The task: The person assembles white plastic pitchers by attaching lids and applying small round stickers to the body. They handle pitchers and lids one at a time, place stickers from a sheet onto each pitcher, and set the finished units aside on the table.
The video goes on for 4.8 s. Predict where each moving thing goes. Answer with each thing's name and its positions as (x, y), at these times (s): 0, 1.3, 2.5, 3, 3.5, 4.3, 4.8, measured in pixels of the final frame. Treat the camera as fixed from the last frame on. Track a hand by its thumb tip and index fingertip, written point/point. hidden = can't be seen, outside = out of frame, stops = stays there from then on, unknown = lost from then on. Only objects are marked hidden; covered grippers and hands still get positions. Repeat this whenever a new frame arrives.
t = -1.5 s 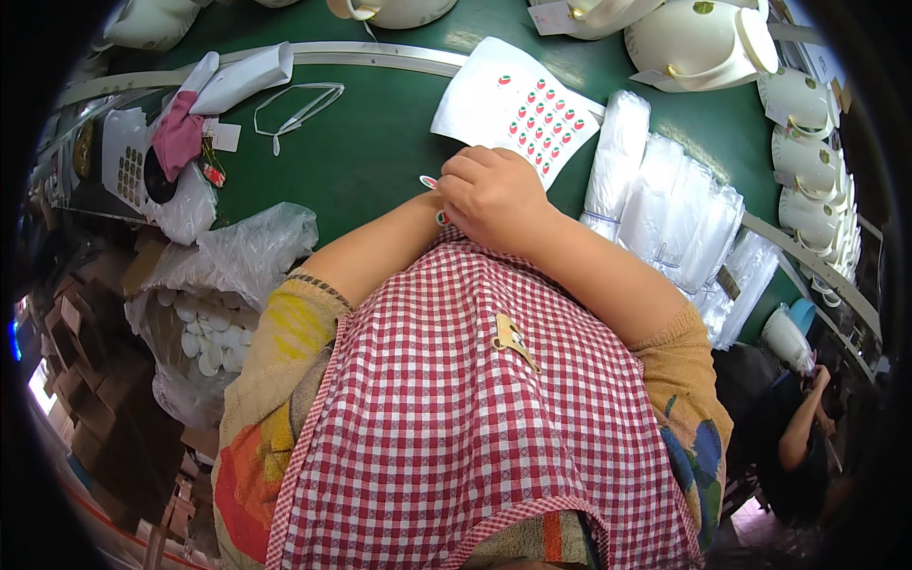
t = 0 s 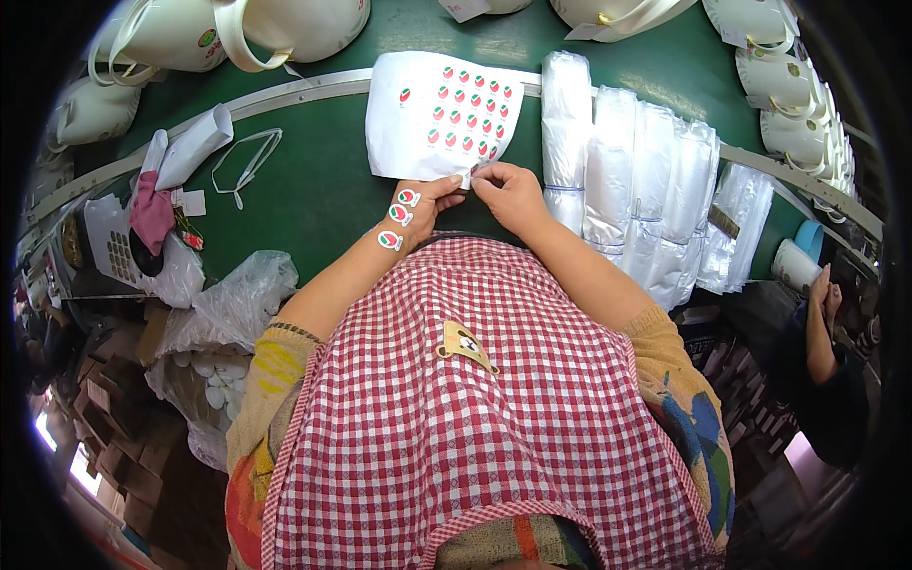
sticker sheet: (445, 117) (481, 109) stops
white plastic pitcher: (492, 6) (492, 6) (708, 43) (665, 38) (655, 35) (644, 35) (638, 37)
round red and green sticker: (475, 170) (556, 125) (691, 129) (655, 103) (639, 77) (637, 74) (630, 78)
left hand: (457, 176)/(456, 166) (550, 136)/(550, 132) outside outside stops
right hand: (474, 184)/(474, 183) (574, 138)/(573, 135) (694, 139)/(691, 133) (663, 108)/(660, 111) (646, 80)/(640, 83) (639, 78)/(642, 92) (633, 85)/(649, 106)

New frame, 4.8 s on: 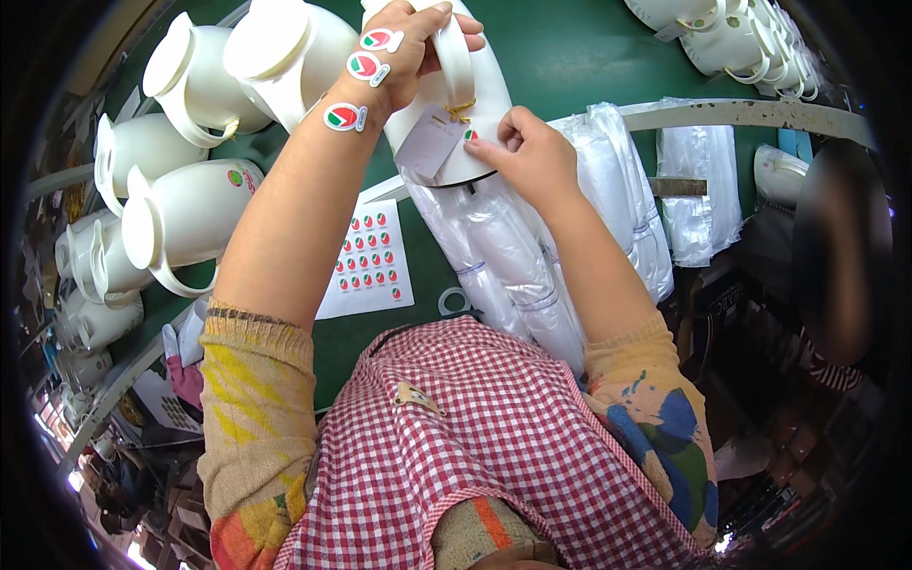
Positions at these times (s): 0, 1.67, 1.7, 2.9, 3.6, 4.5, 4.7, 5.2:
white plastic pitcher: (447, 94) (476, 73) (479, 68) outside stops
white plastic pitcher: (289, 57) (289, 57) (289, 57) (289, 57) (289, 57) (397, 135) (394, 129) (392, 129)
round red and green sticker: (470, 137) (495, 155) (499, 152) hidden hidden hidden hidden hidden
round red and green sticker: (379, 40) (379, 40) (379, 40) (422, 179) (442, 140) (439, 202) (429, 184) (424, 166)
left hand: (442, 13)/(451, 14) (473, 192)/(483, 144) (465, 191)/(476, 144) (453, 169)/(457, 148) (356, 142)/(338, 122) (384, 52)/(401, 69) (386, 49)/(402, 66) (396, 47)/(411, 67)
right hand: (473, 144)/(507, 149) (494, 46)/(492, 51) (503, 43)/(501, 47) (442, 179)/(431, 160) (462, 146)/(463, 143) (460, 182)/(464, 183) (450, 166)/(451, 165) (443, 157)/(452, 152)

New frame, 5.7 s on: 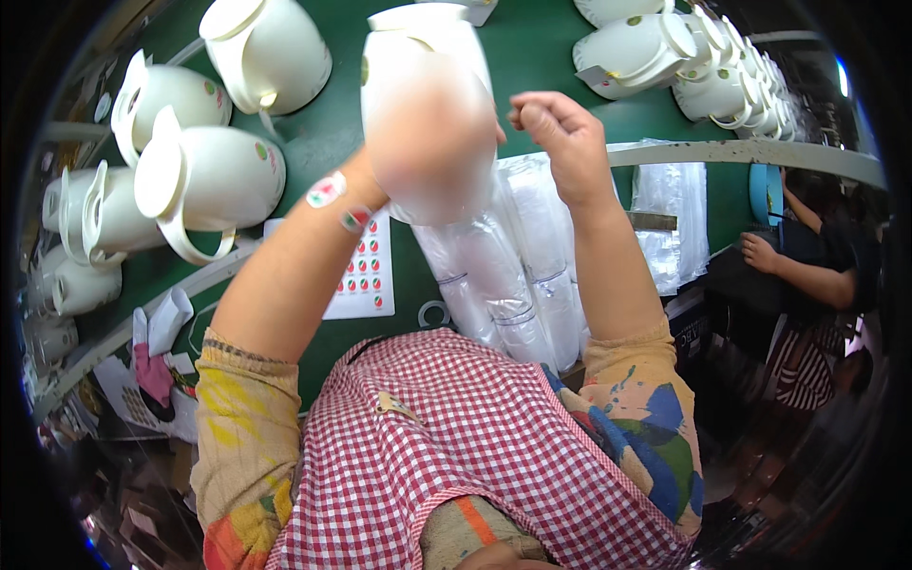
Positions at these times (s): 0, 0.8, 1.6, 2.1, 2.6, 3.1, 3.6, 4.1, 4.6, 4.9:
white plastic pitcher: (428, 111) outside (646, 48) stops
white plastic pitcher: (268, 54) (268, 54) (389, 48) (383, 97) (382, 94) (388, 100) (387, 99) (393, 100) (556, 57) (571, 64)
round red and green sticker: (334, 143) (334, 143) (334, 143) (334, 143) (345, 154) (412, 161) (410, 146) (411, 154) hidden hidden
left hand: (493, 130)/(491, 124) (391, 206)/(392, 189) (380, 87)/(385, 75) (413, 70)/(404, 76) (421, 67)/(407, 73) (413, 55)/(404, 60) (408, 54)/(402, 57) (423, 71)/(418, 67) (469, 139)/(465, 124) (421, 145)/(418, 131)
right hand: (510, 118)/(508, 109) outside (374, 53)/(376, 44) (384, 153)/(374, 136) (384, 141)/(381, 133) (418, 156)/(421, 158) (413, 147)/(424, 149) (445, 145)/(475, 107) (570, 85)/(579, 75) (600, 102)/(616, 103)

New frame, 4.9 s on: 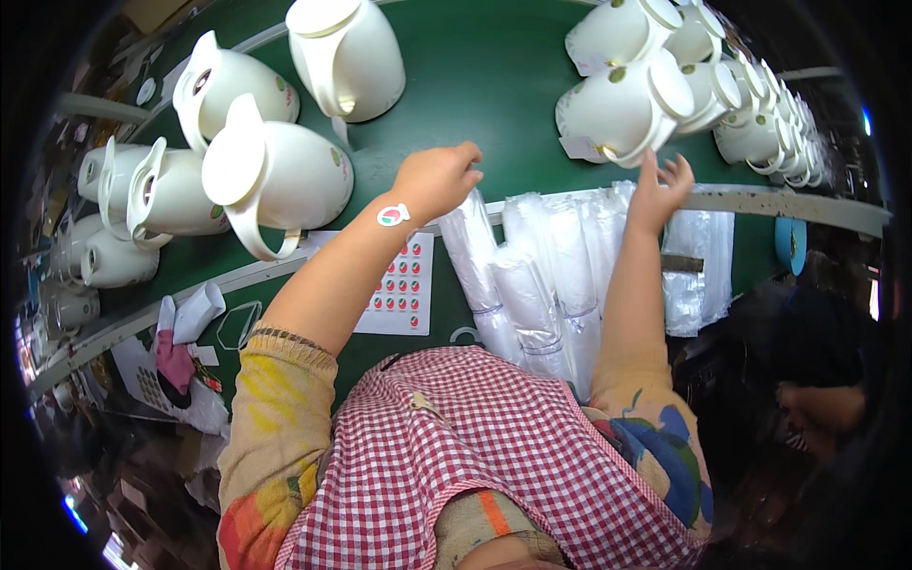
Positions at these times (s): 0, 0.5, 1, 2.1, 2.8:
white plastic pitcher: (348, 57) (348, 57) (348, 57) (457, 102) (455, 101)
round red and green sticker: (392, 215) (412, 247) (400, 249) (476, 154) (470, 145)
left hand: (474, 176)/(471, 162) (474, 212)/(469, 212) (456, 209)/(453, 208) (422, 40)/(433, 45) (420, 39)/(433, 38)
right hand: (644, 150)/(658, 151) (421, 252)/(414, 239) (410, 247)/(410, 242) (479, 158)/(478, 157) (477, 147)/(476, 148)

